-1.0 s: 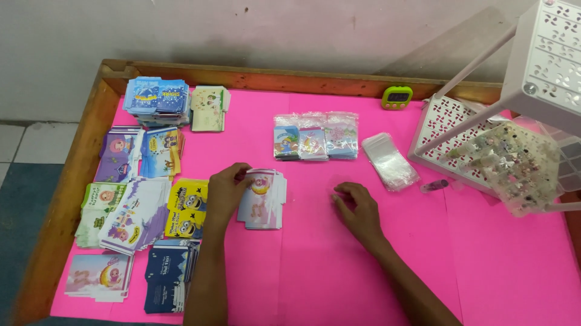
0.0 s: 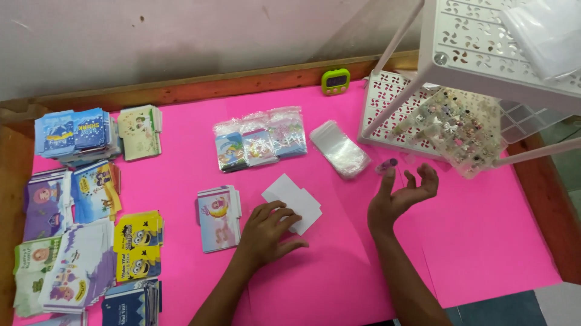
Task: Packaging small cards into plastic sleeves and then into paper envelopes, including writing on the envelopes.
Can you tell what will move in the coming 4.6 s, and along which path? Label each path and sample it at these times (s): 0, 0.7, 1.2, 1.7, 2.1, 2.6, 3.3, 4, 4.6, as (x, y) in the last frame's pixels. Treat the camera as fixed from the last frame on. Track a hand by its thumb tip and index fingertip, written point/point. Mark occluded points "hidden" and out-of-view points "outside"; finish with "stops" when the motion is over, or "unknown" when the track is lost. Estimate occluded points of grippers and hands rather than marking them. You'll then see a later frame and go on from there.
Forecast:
small purple glue tape roller: (387, 166) (327, 199) (318, 228) (322, 213) (314, 201) (319, 212) (307, 237) (312, 233) (306, 193)
left hand: (306, 240)/(299, 218) (292, 220)/(295, 210) (292, 220)/(295, 211) (292, 221)/(291, 205) (293, 222)/(292, 204) (294, 225)/(290, 204) (289, 220)/(289, 206) stops
right hand: (391, 168)/(427, 168) (319, 205)/(323, 192) (310, 231)/(315, 222) (313, 218)/(319, 208) (308, 207)/(311, 198) (313, 216)/(316, 209) (299, 242)/(302, 233) (304, 235)/(307, 229) (299, 198)/(302, 190)

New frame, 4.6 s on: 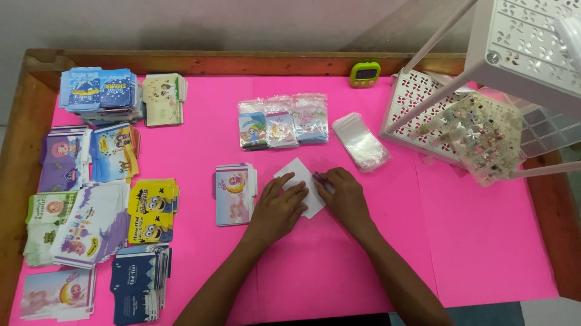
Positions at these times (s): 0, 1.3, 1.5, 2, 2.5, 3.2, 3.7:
small purple glue tape roller: (323, 182) (319, 221) (331, 195) (325, 187) (334, 207) (326, 217) (325, 190)
right hand: (316, 185)/(320, 178) (314, 223)/(316, 215) (326, 197)/(331, 190) (318, 189)/(323, 183) (328, 208)/(332, 203) (318, 219)/(320, 212) (320, 191)/(321, 184)

